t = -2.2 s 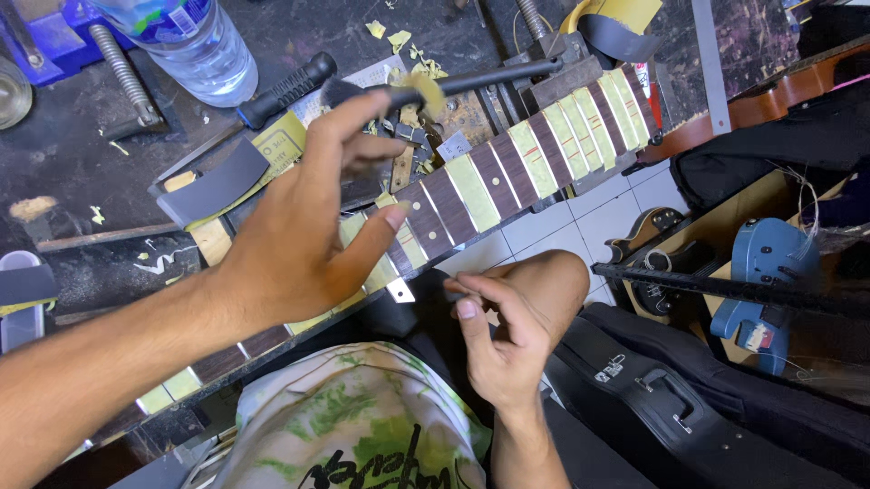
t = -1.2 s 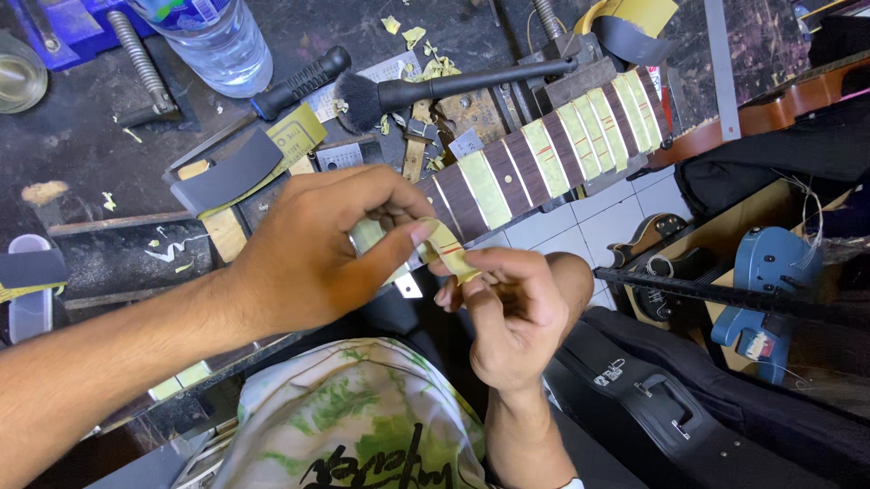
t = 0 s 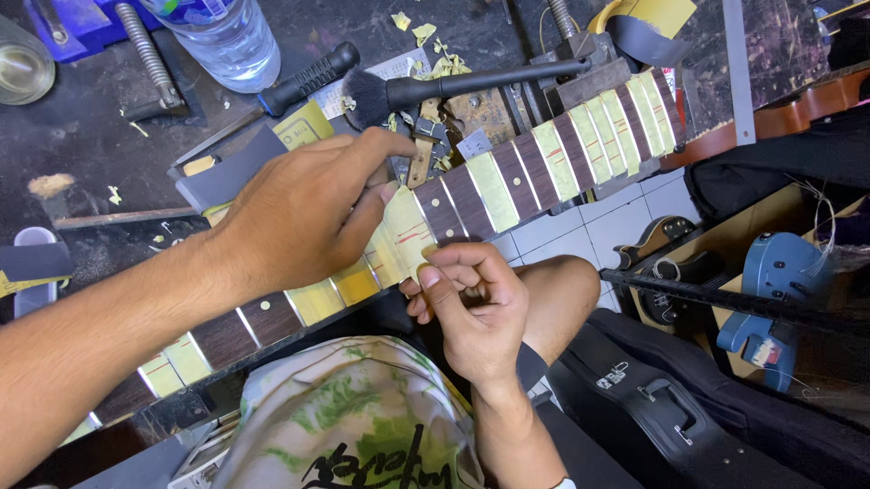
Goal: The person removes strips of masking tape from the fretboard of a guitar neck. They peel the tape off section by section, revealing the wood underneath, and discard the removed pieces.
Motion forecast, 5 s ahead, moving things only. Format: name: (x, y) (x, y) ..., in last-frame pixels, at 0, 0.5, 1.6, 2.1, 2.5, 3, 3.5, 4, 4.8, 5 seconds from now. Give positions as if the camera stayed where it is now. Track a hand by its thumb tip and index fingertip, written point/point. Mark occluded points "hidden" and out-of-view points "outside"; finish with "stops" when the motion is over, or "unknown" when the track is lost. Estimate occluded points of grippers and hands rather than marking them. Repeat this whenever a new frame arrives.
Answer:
flat gray metal blade: hidden hidden (447, 281) (450, 283) (437, 288) (444, 299) (449, 308) (452, 315) (452, 318) (438, 253)
left hand: (374, 188)/(407, 154) (376, 190)/(407, 147) (421, 226)/(403, 181) (439, 276)/(405, 180) (417, 193)/(392, 177) (377, 129)/(387, 203) (376, 120)/(390, 210) (376, 144)/(368, 212) (368, 185)/(350, 218) (371, 188)/(355, 222)
right hand: (427, 271)/(433, 260) (428, 270)/(435, 262) (476, 295)/(466, 285) (471, 294)/(462, 284) (493, 301)/(476, 276) (518, 229)/(408, 104) (501, 280)/(425, 157) (412, 297)/(431, 294) (475, 329)/(469, 322) (456, 285)/(466, 242)

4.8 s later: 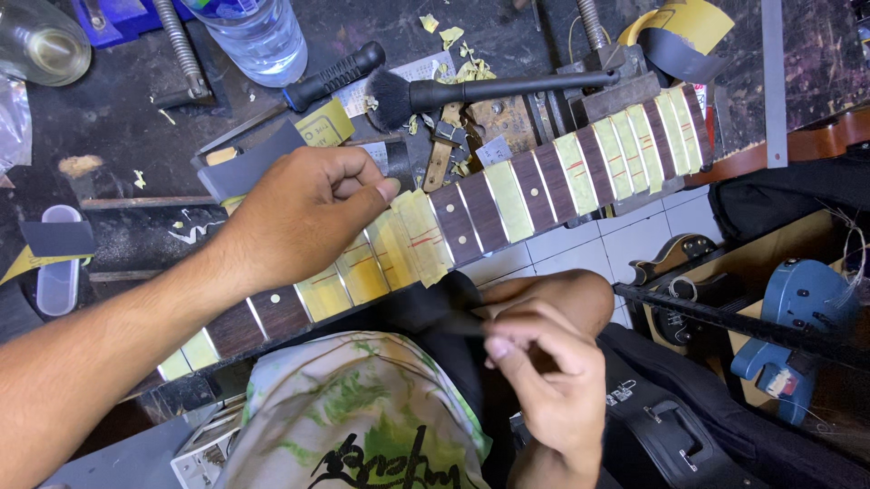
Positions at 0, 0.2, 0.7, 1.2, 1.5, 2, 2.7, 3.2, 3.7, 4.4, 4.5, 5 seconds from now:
flat gray metal blade: (465, 326) (455, 260) (434, 245) (420, 231) (420, 240) (439, 287) (464, 320) (460, 308) (464, 304) (479, 291) (481, 291) (474, 299)
left hand: (391, 187)/(370, 219) (393, 190)/(375, 223) (393, 189)/(382, 220) (387, 196)/(381, 221) (386, 194)/(376, 220) (388, 192)/(383, 220) (414, 285)/(419, 243) (405, 296)/(409, 278) (411, 303)/(405, 289) (416, 274)/(401, 282) (416, 267)/(402, 279) (435, 275)/(402, 295)
right hand: (488, 339)/(482, 331) (471, 293)/(484, 251) (446, 275)/(448, 241) (452, 265)/(430, 233) (454, 280)/(422, 251) (476, 328)/(447, 298) (499, 353)/(484, 326) (485, 337)/(472, 308) (489, 326)/(482, 298) (501, 321)/(503, 296) (504, 323)/(504, 303) (497, 329)/(498, 306)

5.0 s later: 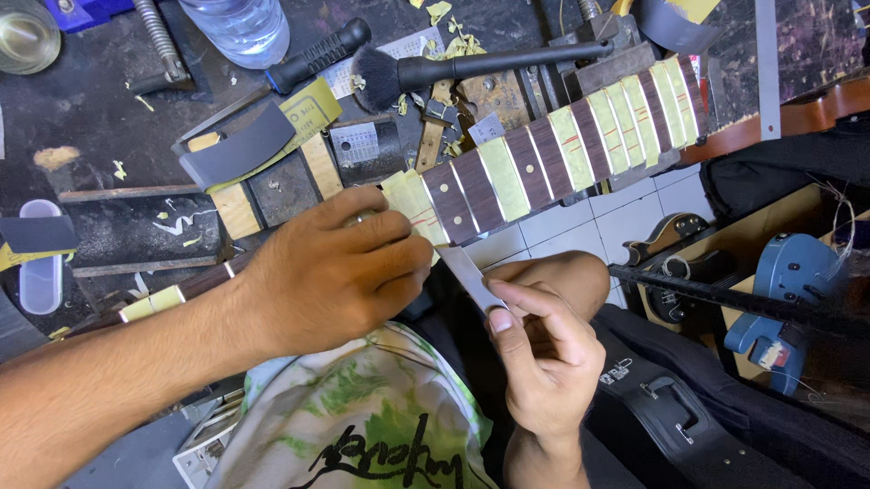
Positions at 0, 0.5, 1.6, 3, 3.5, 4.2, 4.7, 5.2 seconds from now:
flat gray metal blade: (472, 280) (456, 277) (463, 286) (439, 293) hidden hidden hidden hidden
left hand: (431, 256)/(398, 277) (389, 236)/(382, 242) (404, 241)/(393, 277) (375, 177)/(377, 172) (381, 169)/(379, 155) (362, 112)/(376, 120) (355, 123)/(386, 121) (442, 254)/(425, 176)
right hand: (495, 309)/(496, 287) (480, 307)/(475, 282) (495, 311)/(481, 297) (473, 309)/(455, 301) (411, 290)/(417, 279) (392, 270)/(395, 183) (454, 337)/(455, 261) (421, 278)/(439, 252)

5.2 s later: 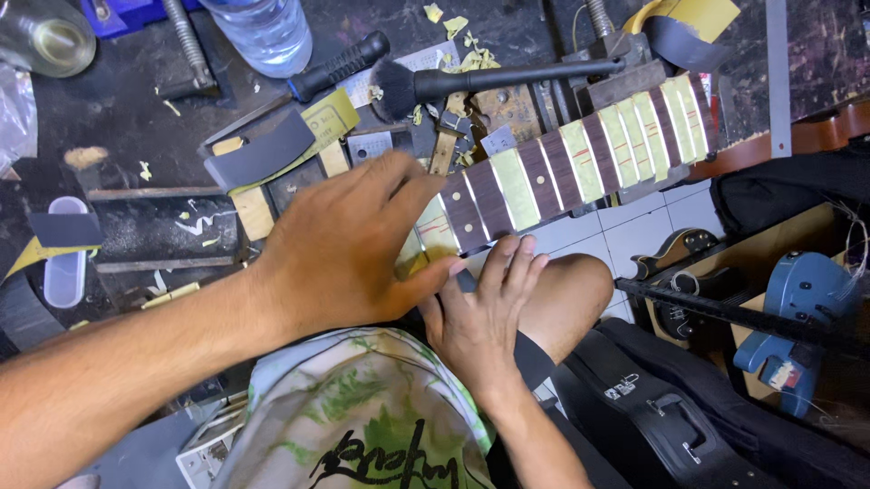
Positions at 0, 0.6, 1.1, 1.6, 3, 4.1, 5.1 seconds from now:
flat gray metal blade: hidden hidden hidden hidden (420, 276) (282, 407) (232, 450)
left hand: (453, 262)/(439, 187) (448, 280)/(444, 183) (428, 252)/(444, 182) (433, 267)/(441, 179) (403, 325)/(408, 287) (165, 287)/(192, 296) (113, 323)/(40, 374)
right hand: (430, 286)/(449, 261) (497, 264)/(497, 249) (404, 321)/(400, 299) (432, 314)/(434, 313) (434, 284)/(437, 266) (285, 442)/(281, 437) (269, 442)/(268, 441)

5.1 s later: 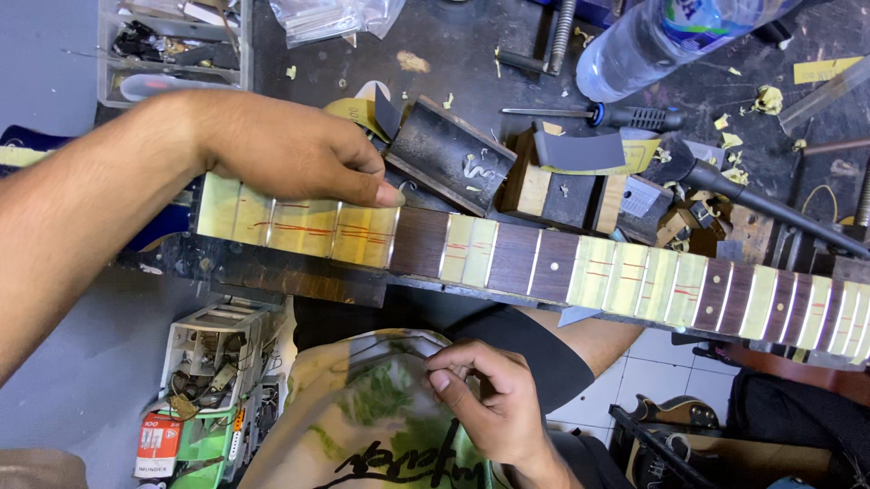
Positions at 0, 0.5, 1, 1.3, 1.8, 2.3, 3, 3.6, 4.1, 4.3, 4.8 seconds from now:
flat gray metal blade: (397, 359) (387, 356) (374, 356) (372, 351) (371, 349) (374, 349) (380, 347) stops
left hand: (402, 201)/(329, 206) (403, 202)/(330, 198) (404, 200)/(343, 205) (406, 201)/(353, 213) (408, 203)/(352, 213) (410, 201)/(349, 207) (406, 198)/(356, 214) (419, 206)/(338, 189) (406, 183)/(338, 187) (389, 192)/(356, 214) (389, 187)/(347, 198)
right hand: (433, 371)/(430, 370) (423, 369)/(418, 364) (407, 369)/(403, 367) (405, 363)/(399, 362) (404, 363)/(400, 361) (405, 360)/(400, 360) (413, 359)/(406, 357) (412, 360)/(406, 358) stops

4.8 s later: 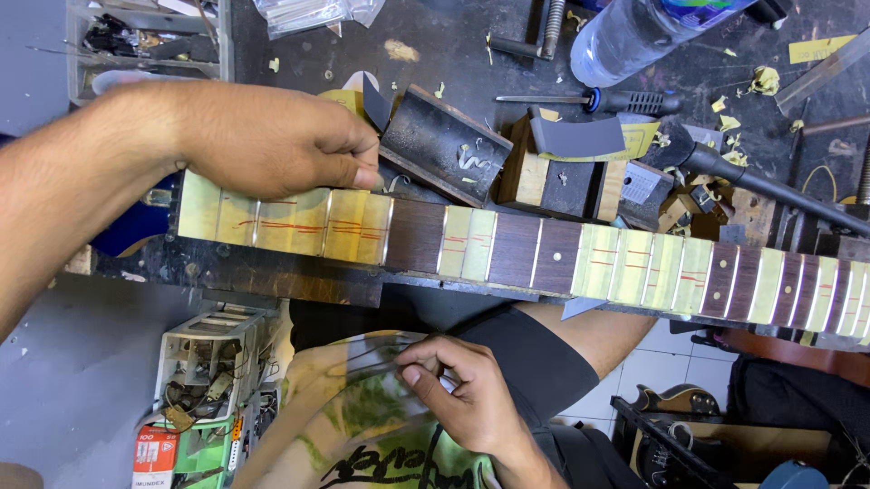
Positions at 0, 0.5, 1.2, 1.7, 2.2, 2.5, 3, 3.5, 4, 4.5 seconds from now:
left hand: (378, 181)/(334, 195) (401, 196)/(348, 214) (395, 193)/(352, 207) (398, 193)/(324, 193) (377, 189)/(367, 211) (373, 187)/(347, 201) (384, 181)/(344, 193) (368, 182)/(307, 183) (370, 146)/(340, 177) (389, 193)/(346, 202)

